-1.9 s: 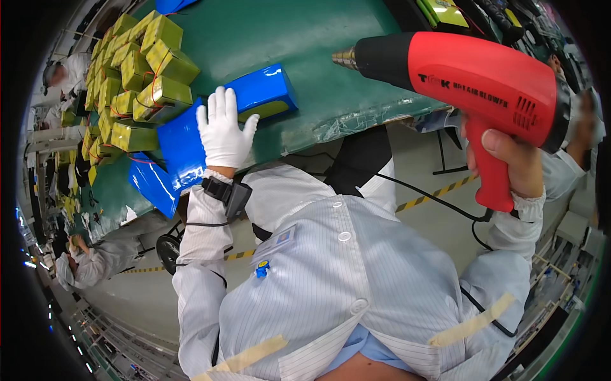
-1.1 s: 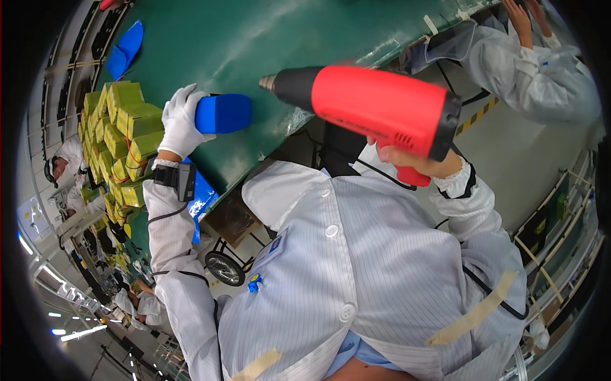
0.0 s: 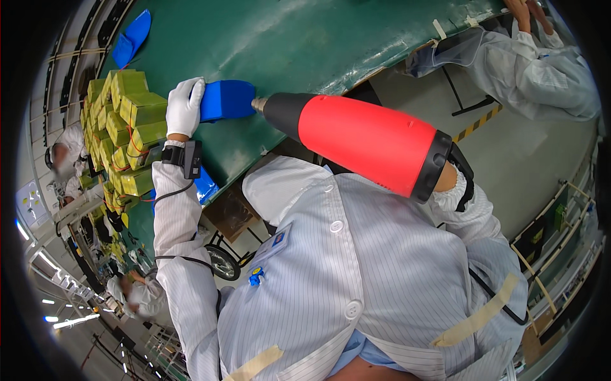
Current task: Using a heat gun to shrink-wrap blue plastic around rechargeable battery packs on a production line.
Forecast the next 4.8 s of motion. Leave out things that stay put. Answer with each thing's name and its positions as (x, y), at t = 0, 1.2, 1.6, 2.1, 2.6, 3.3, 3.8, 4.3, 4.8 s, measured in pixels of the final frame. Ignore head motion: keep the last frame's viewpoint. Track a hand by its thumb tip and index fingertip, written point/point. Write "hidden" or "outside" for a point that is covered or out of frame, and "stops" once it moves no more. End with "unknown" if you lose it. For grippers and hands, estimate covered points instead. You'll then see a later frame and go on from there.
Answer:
red and black heat gun: (361, 140) (368, 139) (408, 94) (266, 54) (93, 128) (90, 127) (133, 75) (144, 47) outside
battery pack in blue shrink wrap: (223, 101) (230, 97) (235, 89) (249, 81) (259, 77) (256, 79) (254, 78) stops
left hand: (201, 82)/(200, 79) (220, 117)/(216, 82) (242, 110)/(210, 91) (258, 112)/(224, 96) (258, 113)/(233, 101) (256, 115)/(237, 105) (258, 116)/(238, 104) (253, 115)/(238, 112) (257, 116)/(238, 105)
right hand: (366, 171)/(356, 141) (371, 171)/(364, 132) (403, 153)/(400, 98) (334, 198)/(307, 82) (116, 202)/(149, 117) (98, 185)/(139, 108) (139, 147)/(208, 68) (154, 135)/(221, 41) (178, 61)/(264, 2)

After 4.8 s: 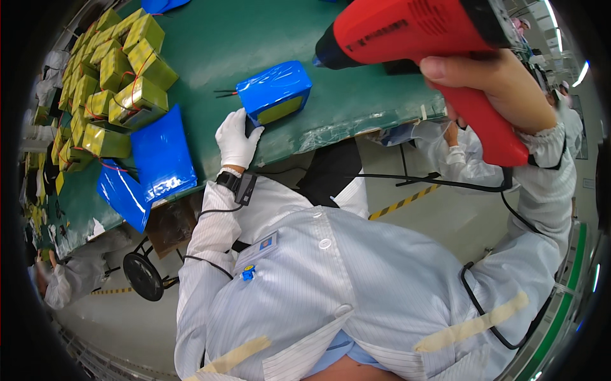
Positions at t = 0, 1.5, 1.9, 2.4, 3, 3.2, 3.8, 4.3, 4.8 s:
red and black heat gun: (415, 27) (362, 5) (356, 6) (334, 6) (309, 9) (311, 17) (330, 48) (360, 47) (389, 48)
right hand: (427, 70)/(431, 71) (372, 46)/(379, 43) (371, 48)/(377, 44) (347, 54)/(360, 47) (322, 61)/(340, 46) (323, 69)/(341, 53) (345, 106)/(358, 83) (376, 100)/(384, 82) (404, 97)/(406, 80)

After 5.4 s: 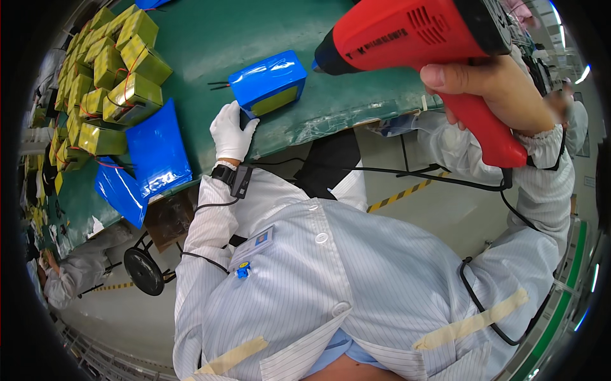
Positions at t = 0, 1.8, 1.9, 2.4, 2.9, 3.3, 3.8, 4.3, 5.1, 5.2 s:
red and black heat gun: (412, 33) (440, 31) (458, 37) (466, 42) (422, 17) (368, 12) (322, 6) (310, 10) (343, 25) (354, 23)
left hand: (255, 120)/(244, 105) (278, 105)/(254, 66) (301, 98)/(278, 58) (274, 109)/(253, 71) (278, 109)/(261, 74) (236, 137)/(216, 119) (244, 114)/(221, 88) (240, 104)/(223, 85) (239, 100)/(227, 84) (239, 99)/(227, 83)
right hand: (424, 75)/(425, 69) (453, 71)/(443, 66) (473, 83)/(458, 78) (487, 87)/(468, 75) (455, 64)/(435, 55) (396, 58)/(396, 57) (345, 46)/(359, 41) (321, 54)/(341, 42) (364, 74)/(371, 57) (372, 73)/(380, 58)

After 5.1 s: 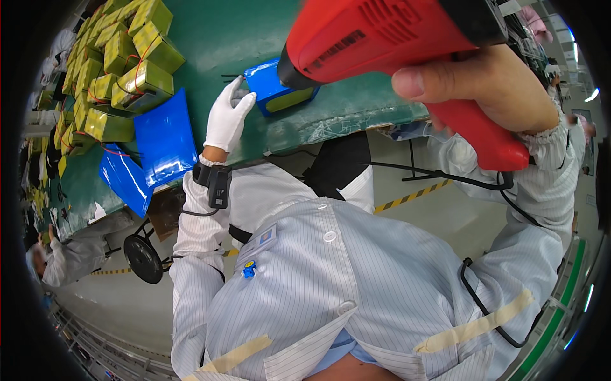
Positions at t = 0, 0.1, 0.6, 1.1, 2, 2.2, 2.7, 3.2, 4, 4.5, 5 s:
red and black heat gun: (377, 33) (388, 32) (419, 36) (466, 53) (442, 16) (428, 7) (363, 4) (448, 33) (455, 107) (411, 150) (449, 142)
left hand: (253, 95)/(241, 78) (254, 94)/(241, 76) (262, 89)/(234, 66) (305, 85)/(284, 43) (257, 131)/(234, 98) (250, 129)/(225, 99) (254, 124)/(228, 94) (285, 104)/(259, 65) (283, 102)/(270, 56) (275, 95)/(292, 63) (272, 102)/(249, 68)
right hand: (397, 88)/(399, 67) (404, 87)/(408, 70) (434, 86)/(429, 68) (477, 93)/(468, 85) (455, 46)/(450, 56) (440, 32)/(440, 44) (373, 30)/(381, 32) (455, 70)/(447, 67) (460, 142)/(445, 119) (404, 182)/(406, 164) (445, 177)/(440, 149)

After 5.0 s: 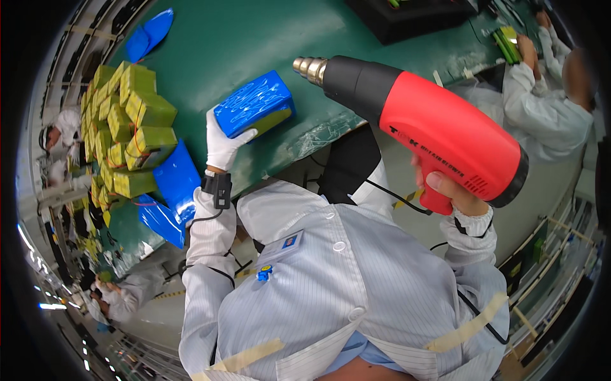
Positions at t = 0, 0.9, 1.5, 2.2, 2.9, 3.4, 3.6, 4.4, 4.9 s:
red and black heat gun: (434, 129) (137, 119) (147, 108) (192, 69) (222, 42) (339, 51) (434, 99) (544, 33) (506, 19)
battery pack in blue shrink wrap: (255, 107) (276, 100) stops
left hand: (255, 130)/(225, 105) (260, 138)/(241, 119) (259, 137)/(242, 120) stops
right hand: (433, 176)/(426, 140) (141, 187)/(200, 116) (146, 160)/(204, 102) (189, 125)/(250, 75) (222, 92)/(288, 60) (378, 138)/(391, 87) (458, 202)/(457, 116) unknown

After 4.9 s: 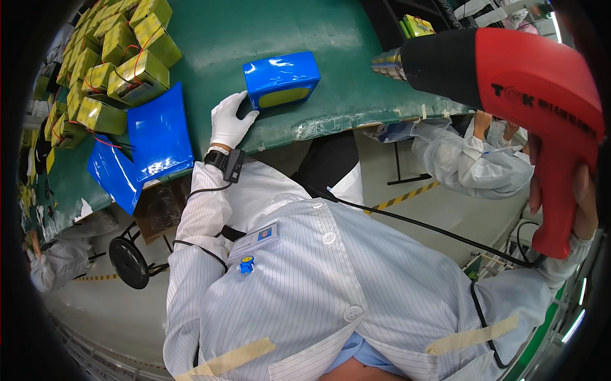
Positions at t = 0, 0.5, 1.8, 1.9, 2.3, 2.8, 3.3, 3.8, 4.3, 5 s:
red and black heat gun: (520, 81) (502, 76) (452, 42) (451, 42) (454, 34) (491, 57) (503, 69) (491, 52) (497, 54) (526, 90)
left hand: (255, 112)/(246, 94) (255, 111)/(246, 94) (256, 111)/(248, 93) (256, 111)/(248, 93) (252, 113)/(242, 96) (255, 111)/(247, 94) (255, 112)/(247, 95) (255, 111)/(247, 95) (273, 166)/(272, 140) (467, 339)/(468, 314)
right hand: (581, 162)/(546, 124) (571, 155)/(531, 127) (561, 139)/(501, 84) (561, 136)/(501, 83) (557, 126)/(505, 82) (553, 128)/(515, 112) (550, 129)/(517, 125) (546, 129)/(512, 103) (563, 134)/(528, 106) (580, 179)/(541, 131)

